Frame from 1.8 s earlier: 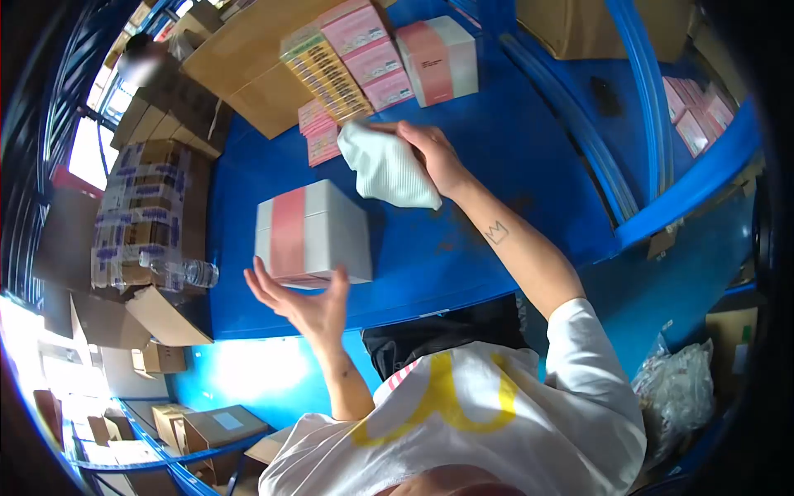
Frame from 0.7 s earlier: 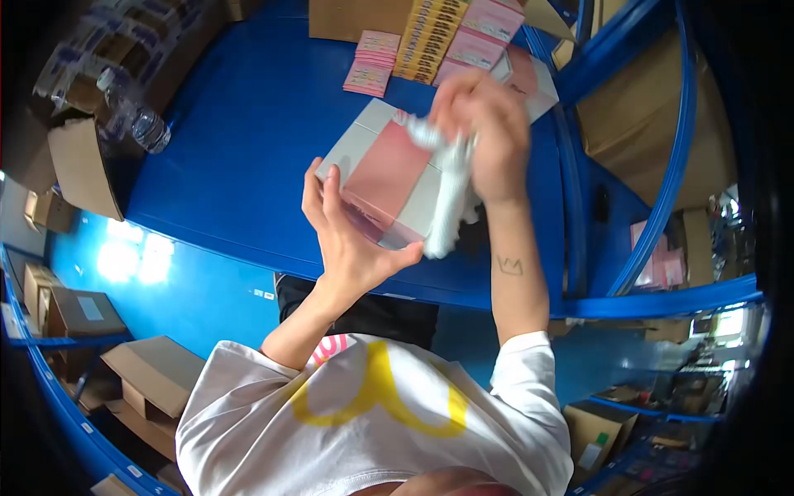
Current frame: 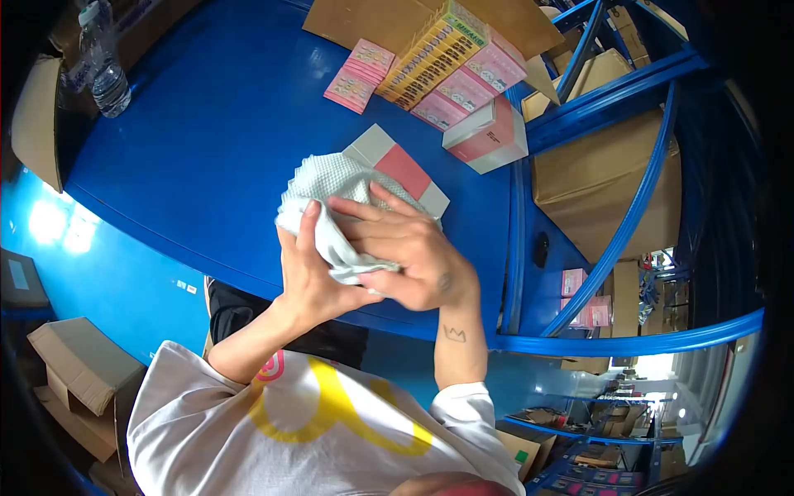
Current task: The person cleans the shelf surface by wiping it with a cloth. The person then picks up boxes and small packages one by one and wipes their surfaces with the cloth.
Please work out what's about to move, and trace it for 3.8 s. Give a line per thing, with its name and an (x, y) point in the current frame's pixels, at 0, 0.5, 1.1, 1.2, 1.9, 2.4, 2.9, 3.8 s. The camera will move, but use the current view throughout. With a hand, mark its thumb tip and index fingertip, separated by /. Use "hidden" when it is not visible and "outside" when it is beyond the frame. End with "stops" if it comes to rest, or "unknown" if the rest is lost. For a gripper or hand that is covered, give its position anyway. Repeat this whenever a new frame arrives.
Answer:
white cleaning cloth: (335, 205) (389, 130) (409, 242) (412, 244) (407, 177) (393, 150) (423, 181) (324, 157)
white gift box with pink band: (387, 184) (375, 217) (380, 213) (380, 213) (373, 218) (335, 198) (390, 238) (385, 218)
left hand: (390, 275)/(321, 203) (397, 273)/(342, 203) (397, 278)/(365, 217) (397, 279)/(365, 217) (398, 281)/(360, 221) (377, 277)/(328, 201) (403, 173)/(391, 91) (299, 181)/(314, 141)
right hand: (360, 269)/(326, 225) (400, 143)/(384, 151) (413, 185)/(387, 183) (424, 203)/(399, 196) (423, 158)/(392, 154) (370, 155)/(356, 145) (422, 149)/(411, 133) (350, 252)/(363, 151)

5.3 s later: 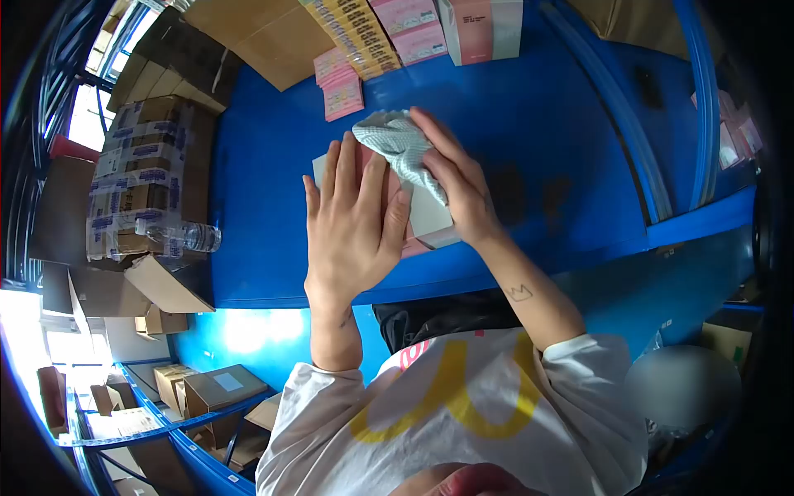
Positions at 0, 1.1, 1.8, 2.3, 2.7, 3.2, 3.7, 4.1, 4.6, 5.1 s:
white cleaning cloth: (401, 149) (453, 212) (371, 209) (451, 258) (518, 189) (526, 189) stops
white gift box with pink band: (391, 196) (367, 220) (346, 258) (357, 246) (354, 249) (365, 241) (414, 205) (312, 222) (263, 140) (272, 97)
left hand: (407, 195)/(383, 152) (365, 272)/(334, 153) (354, 315)/(294, 239) (355, 314)/(308, 249) (365, 312)/(306, 255) (381, 301)/(343, 254) (414, 272)/(379, 222) (376, 267)/(289, 256) (291, 171)/(230, 166) (295, 125)/(259, 124)
right hand: (427, 161)/(404, 123) (472, 239)/(450, 224) (393, 239)/(373, 194) (453, 276)/(442, 263) (517, 238)/(531, 191) (412, 294)/(422, 215) (462, 279)/(475, 224) (404, 273)/(389, 238) (395, 280)/(381, 272) (393, 275)/(381, 269)

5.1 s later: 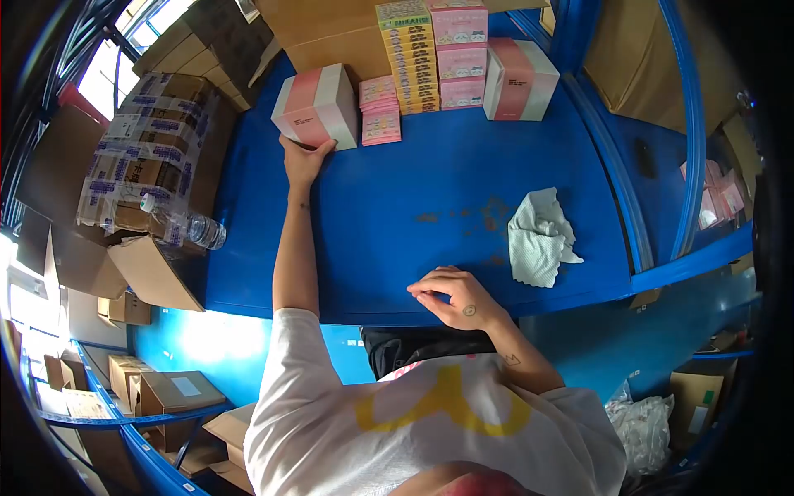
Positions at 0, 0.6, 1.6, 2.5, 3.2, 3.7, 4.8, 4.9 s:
white gift box with pink band: (520, 81) (520, 81) (522, 84) (432, 171) (431, 191) (432, 203) (433, 179) (439, 173)
left hand: (333, 141)/(295, 131) (341, 131)/(301, 121) (340, 130)/(297, 120) (407, 208)/(393, 165) (379, 240)/(383, 159) (372, 223)/(383, 162) (415, 228)/(362, 172) (452, 246)/(395, 190)
right hand: (422, 298)/(412, 291) (430, 290)/(418, 276) (499, 93)/(561, 77) (461, 228)/(495, 147) (470, 250)/(475, 151) (479, 243)/(457, 176) (472, 226)/(478, 149) (468, 226)/(485, 149)

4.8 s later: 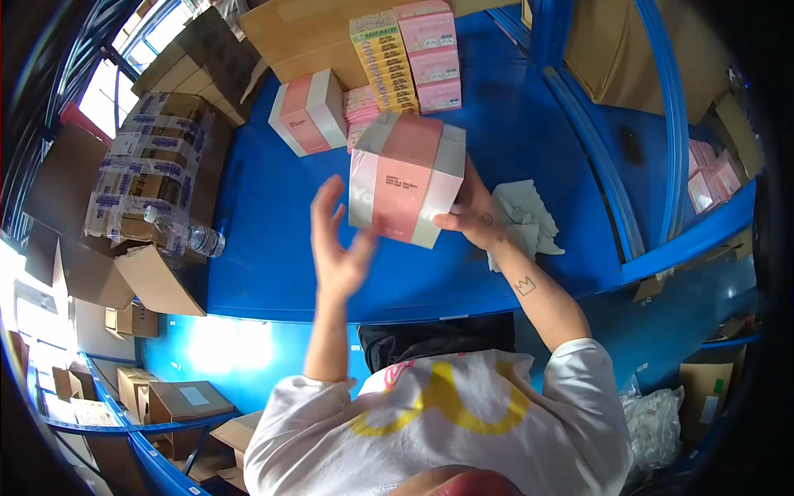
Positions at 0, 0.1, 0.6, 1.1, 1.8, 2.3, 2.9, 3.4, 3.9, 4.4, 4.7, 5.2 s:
white cleaning cloth: (525, 218) (525, 218) (525, 218) (525, 218) (525, 218) (525, 218) (525, 218) (525, 218) (525, 218) (525, 218) (525, 218) (509, 225)
white gift box with pink band: (407, 179) (411, 173) (356, 156) (270, 76) (284, 79) (285, 82) (281, 75) stops
small flat pink packet: (361, 137) (361, 137) (361, 137) (361, 137) (361, 137) (361, 137) (361, 137) (366, 134) (377, 150) (357, 147) (372, 142) (359, 146)
left hand: (386, 225)/(336, 176) (424, 240)/(364, 190) (387, 210)/(304, 172) (303, 93)/(238, 97) (327, 111)/(266, 109) (320, 101)/(264, 110) (380, 156)/(368, 133) (380, 142)/(365, 133) (382, 156)/(374, 133) (376, 159)/(343, 136) (381, 161)/(366, 134) (345, 151)/(369, 128)
right hand: (440, 220)/(447, 147) (438, 220)/(455, 147) (440, 209)/(450, 157) (422, 227)/(420, 180) (424, 219)/(421, 176) (424, 215)/(421, 176) (426, 217)/(417, 186) (510, 232)/(510, 206) (619, 300)/(629, 223) (585, 282)/(619, 199) (460, 275)/(505, 185) (491, 228)/(489, 186)

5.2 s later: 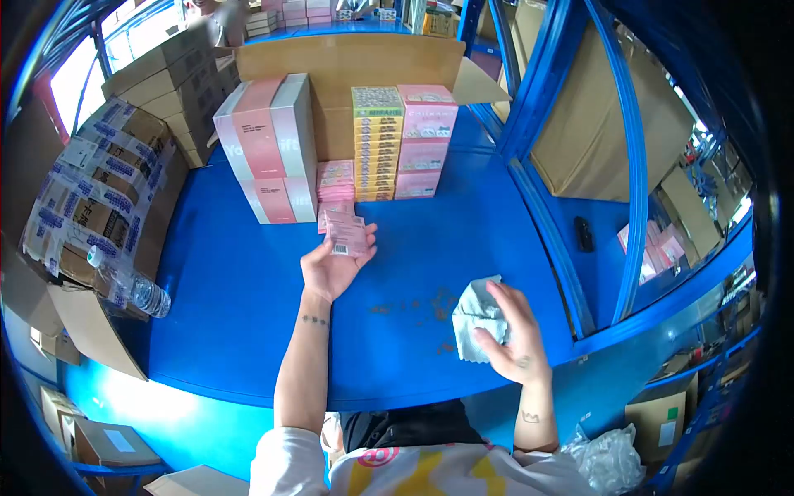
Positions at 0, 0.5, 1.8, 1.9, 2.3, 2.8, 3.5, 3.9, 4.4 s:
white cleaning cloth: (479, 319) (399, 251) (431, 224) (389, 223) (384, 236) (415, 277) (415, 277) (419, 278) (434, 233)
small flat pink packet: (347, 236) (380, 253) (380, 234) (384, 247) (380, 239) (377, 230) (443, 223) (437, 231) (437, 231)
small flat pink packet: (333, 217) (333, 217) (333, 217) (333, 217) (333, 217) (333, 217) (339, 215) (339, 214) (375, 237)
left hand: (331, 239)/(352, 212) (369, 243)/(392, 227) (370, 224)/(380, 220) (362, 224)/(388, 221) (347, 223)/(384, 216) (372, 231)/(373, 224) (362, 235)/(345, 225) (355, 226)/(328, 225) (350, 229)/(380, 211)
right hand: (483, 333)/(489, 298) (402, 266)/(401, 245) (433, 225)/(428, 203) (403, 233)/(395, 209) (384, 260)/(371, 246) (399, 267)/(394, 271) (453, 225)/(456, 228) (426, 282)/(431, 270) (436, 239)/(434, 225)

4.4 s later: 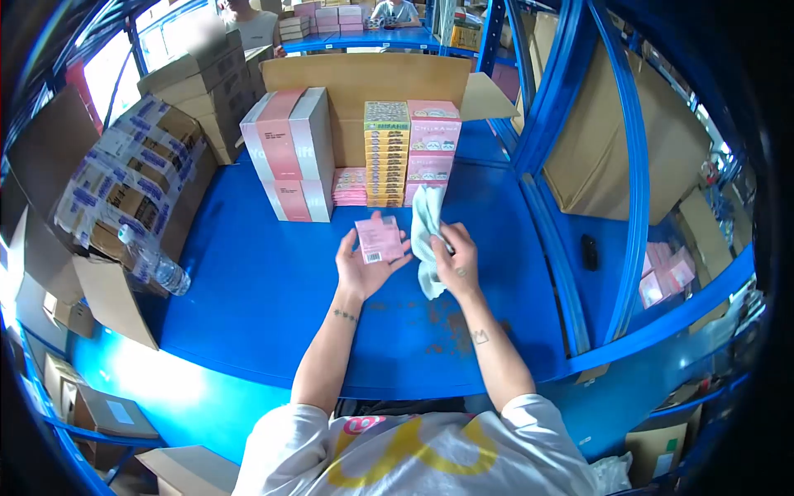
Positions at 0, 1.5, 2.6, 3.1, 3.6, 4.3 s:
white cleaning cloth: (428, 238) (371, 240) (391, 300) stops
small flat pink packet: (378, 239) (376, 261) (435, 235) (438, 238) (444, 237) (454, 238)
left hand: (354, 230)/(382, 216) (361, 228)/(384, 221) (400, 243)/(413, 248) (400, 246)/(414, 247) unknown
right hand: (431, 244)/(430, 231) (376, 255)/(370, 235) (427, 257)/(435, 226) (430, 255)/(443, 229) (444, 257)/(448, 224) (463, 255)/(441, 225)

